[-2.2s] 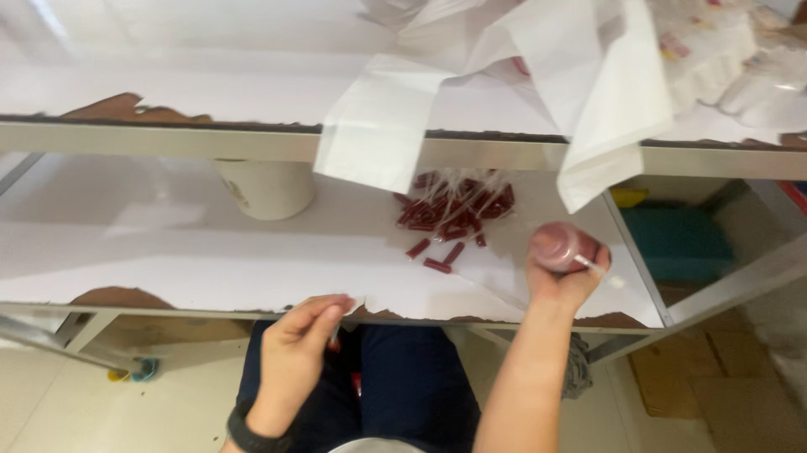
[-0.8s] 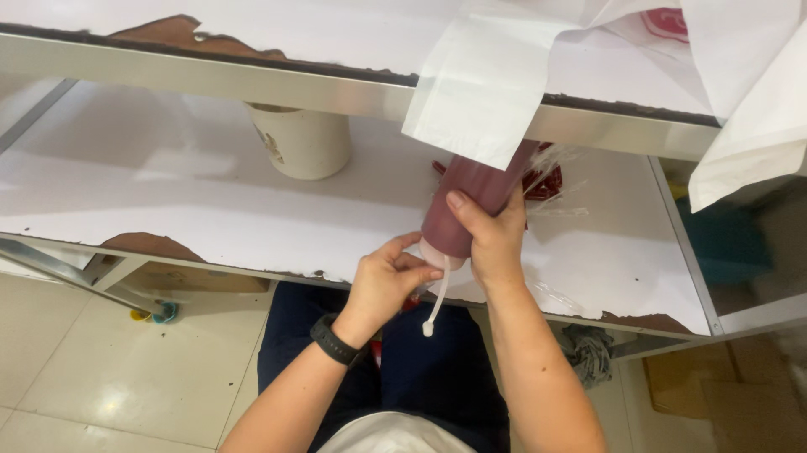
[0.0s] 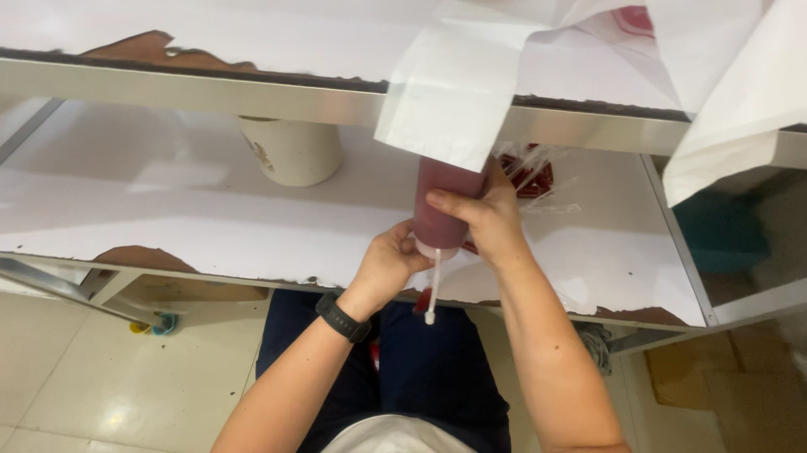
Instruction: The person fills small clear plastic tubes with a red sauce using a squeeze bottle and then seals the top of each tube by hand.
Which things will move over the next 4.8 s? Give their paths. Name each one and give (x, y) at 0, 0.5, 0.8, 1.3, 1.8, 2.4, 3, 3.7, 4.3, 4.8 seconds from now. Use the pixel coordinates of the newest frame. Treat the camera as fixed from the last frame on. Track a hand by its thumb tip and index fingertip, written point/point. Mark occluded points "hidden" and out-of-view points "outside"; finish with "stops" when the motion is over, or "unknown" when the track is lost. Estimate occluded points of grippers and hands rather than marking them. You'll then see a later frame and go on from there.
squeeze bottle of red sauce: (449, 195) (458, 191) (461, 186) (465, 188) (529, 189) (714, 304) (702, 292) (546, 225) (472, 186) (485, 186)
clear plastic sauce tube: (425, 287) (427, 281) (429, 280) (428, 286) (393, 277) (254, 228) stops
clear plastic sauce tube: (478, 247) (478, 247) (478, 247) (478, 247) (478, 247) (478, 247) (537, 265) (434, 298) (431, 292) (445, 291)
left hand: (434, 259)/(426, 219) (434, 256)/(428, 212) (437, 255)/(432, 211) (439, 253)/(436, 209) (373, 241)/(377, 199) (438, 254)/(448, 237) (546, 263)/(550, 256) (429, 305)/(431, 292) (440, 254)/(436, 238) (453, 252)/(422, 194)
right hand: (433, 193)/(454, 155) (440, 181)/(464, 152) (446, 177)/(470, 146) (455, 173)/(474, 142) (566, 171)/(536, 151) (783, 315)/(733, 279) (770, 305)/(716, 265) (561, 229)/(538, 200) (478, 169)/(496, 141) (487, 167)/(504, 146)

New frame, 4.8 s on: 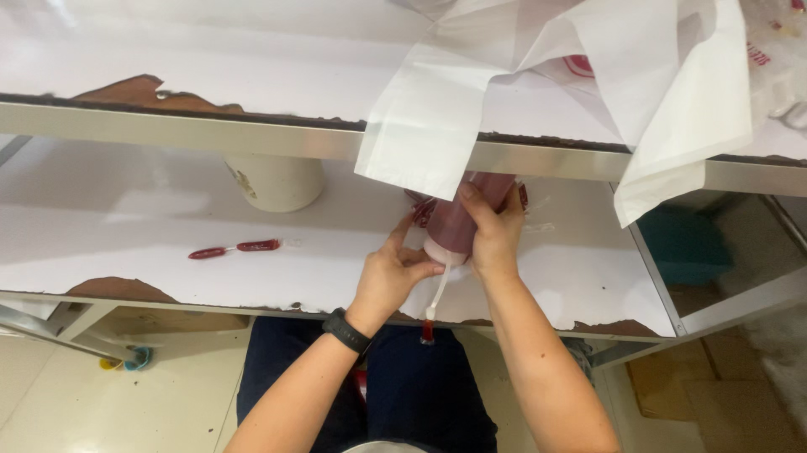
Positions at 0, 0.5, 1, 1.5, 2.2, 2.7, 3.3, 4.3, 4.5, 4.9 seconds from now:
squeeze bottle of red sauce: (467, 208) (452, 211) (455, 216) (464, 218) (529, 215) (562, 266) (559, 265) (490, 220) (469, 225) (482, 240)
white plastic cup: (277, 179) (277, 179) (277, 179) (277, 179) (277, 179) (278, 179) hidden (343, 159) stops
clear plastic sauce tube: (430, 308) (426, 315) (423, 314) (428, 318) (393, 308) (228, 241) (237, 238) stops
clear plastic sauce tube: hidden hidden hidden hidden hidden hidden hidden (380, 299) (368, 317) (375, 315)
left hand: (438, 271)/(407, 215) (432, 271)/(420, 230) (432, 274)/(426, 233) (437, 277)/(436, 235) (387, 267)/(378, 220) (293, 229)/(263, 203) (505, 221)/(499, 216) (368, 310)/(368, 302) (366, 320)/(368, 312) (364, 325)/(371, 310)
right hand: (468, 191)/(483, 171) (440, 209)/(452, 178) (444, 205)/(461, 181) (456, 199)/(470, 181) (573, 197)/(538, 184) (599, 259)/(563, 244) (599, 257)/(564, 238) (513, 200)/(497, 184) (483, 207)/(483, 186) (508, 221)/(485, 210)

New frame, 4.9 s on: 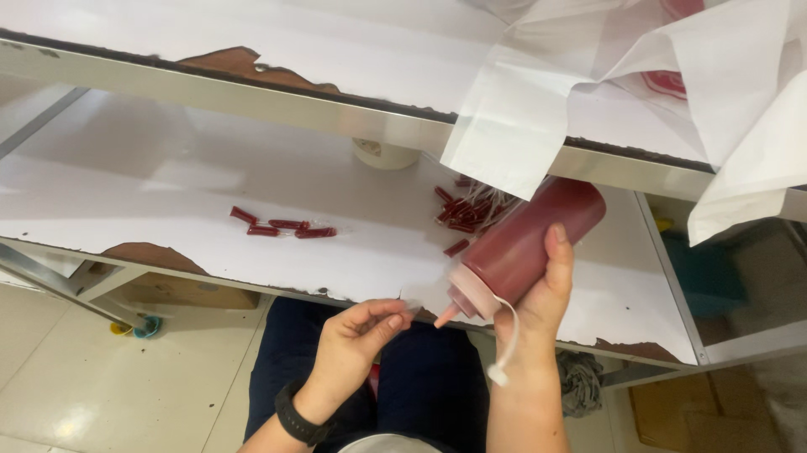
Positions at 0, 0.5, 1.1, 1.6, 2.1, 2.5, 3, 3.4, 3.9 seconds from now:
squeeze bottle of red sauce: (526, 248) (566, 263) (509, 251) (491, 216) (467, 214) (474, 215) (489, 213) (491, 217) (540, 214)
clear plastic sauce tube: (407, 312) (427, 343) (416, 342) (428, 306) (437, 292) (441, 294) (449, 299) (448, 304) (427, 294)
left hand: (396, 321)/(403, 308) (426, 347)/(427, 328) (434, 320)/(434, 308) (451, 290)/(442, 235) (444, 262)/(435, 224) (453, 266)/(452, 226) (464, 263)/(460, 219) (466, 267)/(461, 222) (422, 254)/(415, 208)
right hand: (558, 232)/(529, 219) (612, 259)/(564, 230) (491, 259)/(514, 223) (501, 191)/(517, 173) (453, 200)/(465, 180) (467, 194)/(484, 173) (495, 184)/(509, 169) (503, 185)/(511, 170) (590, 176)/(569, 164)

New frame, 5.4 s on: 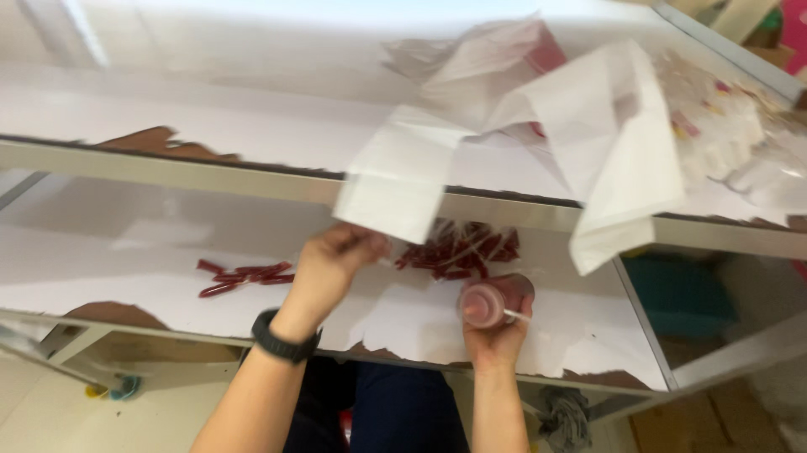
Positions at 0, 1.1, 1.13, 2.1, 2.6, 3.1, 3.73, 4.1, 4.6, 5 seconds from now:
squeeze bottle of red sauce: (494, 299) (448, 276) (450, 275) (399, 254) (389, 249) (377, 248) (388, 249) (393, 251) (457, 249) (565, 301)
clear plastic sauce tube: (390, 257) (373, 340) (373, 339) (368, 351) (372, 342) (373, 328) (377, 325) (380, 327) (343, 330) (233, 275)
left hand: (373, 241)/(376, 230) (349, 350)/(343, 337) (351, 351)/(344, 339) (371, 327)/(354, 272) (371, 319)/(357, 267) (368, 311)/(358, 265) (375, 307)/(370, 261) (378, 308)/(374, 262) (313, 288)/(314, 248) (306, 261)/(291, 225)
right hand: (532, 302)/(501, 283) (467, 277)/(434, 258) (467, 279)/(435, 258) (394, 241)/(415, 217) (384, 231)/(396, 215) (358, 244)/(381, 219) (377, 231)/(401, 205) (384, 232)/(407, 204) (502, 214)/(468, 198) (597, 297)/(565, 285)

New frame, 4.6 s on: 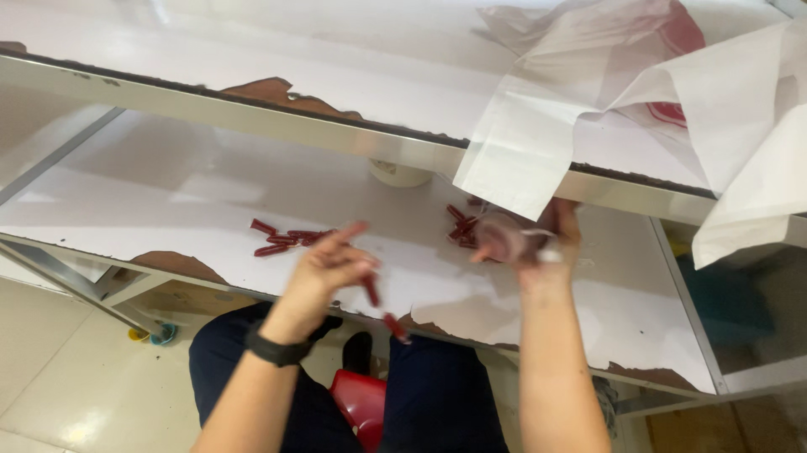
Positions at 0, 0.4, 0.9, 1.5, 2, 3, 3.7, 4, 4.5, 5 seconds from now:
squeeze bottle of red sauce: (514, 234) (607, 295) (591, 305) (586, 300) (593, 299) (586, 312) (587, 306) (588, 310) (591, 304) (584, 301)
clear plastic sauce tube: (383, 310) (275, 248) (272, 239) stops
clear plastic sauce tube: hidden hidden hidden (413, 291) (358, 322) (325, 374) (280, 385) (284, 380) (362, 380) (349, 375)
left hand: (368, 264)/(366, 225) (354, 238)/(340, 201) (521, 241)/(522, 235) (426, 252)/(428, 244) (357, 295)/(361, 284) (317, 329)/(318, 319) (265, 339)/(264, 329) (265, 343)/(262, 331) (361, 378)/(359, 375) (350, 375)/(349, 369)
right hand: (568, 201)/(530, 182) (644, 293)/(607, 279) (635, 291)/(607, 272) (628, 291)/(593, 280) (637, 289)/(604, 274) (625, 300)/(592, 282) (625, 299)/(592, 281) (626, 304)/(597, 287) (626, 297)/(597, 278) (620, 297)/(590, 279)

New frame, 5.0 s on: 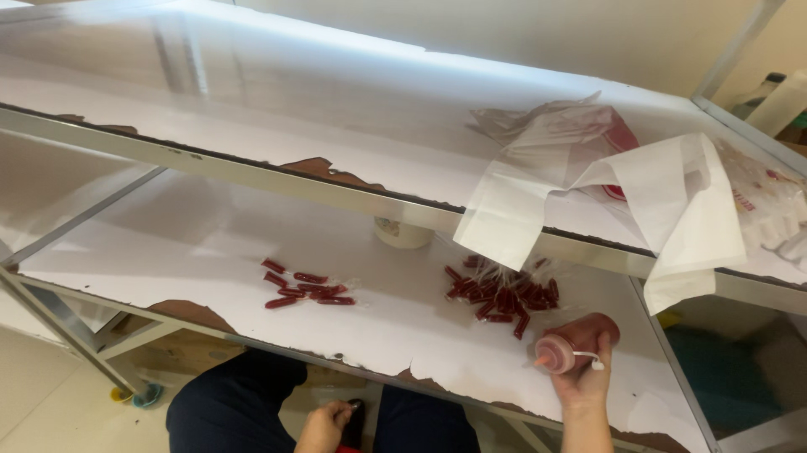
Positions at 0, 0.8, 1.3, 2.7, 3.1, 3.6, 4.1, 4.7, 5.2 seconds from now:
squeeze bottle of red sauce: (575, 344) (574, 350) (582, 349) (512, 304) (514, 299) (463, 278) (455, 257) (448, 261) (447, 260)
clear plastic sauce tube: (352, 410) (333, 404) (344, 408) (410, 352) (415, 351) (396, 361) (413, 328) (427, 320) (422, 324)
left hand: (353, 410)/(352, 404) (337, 396)/(335, 391) (343, 389)/(342, 383) (410, 361)/(403, 346) (416, 360)/(408, 345) (424, 330)/(421, 313) (430, 310)/(422, 272) (432, 301)/(428, 265) (434, 301)/(430, 262)
right hand: (607, 340)/(580, 323) (606, 341)/(577, 325) (615, 342)/(586, 326) (535, 296)/(501, 277) (532, 294)/(507, 275) (466, 261)/(498, 240) (466, 234)/(476, 216) (460, 242)/(470, 230) (450, 238)/(468, 223)

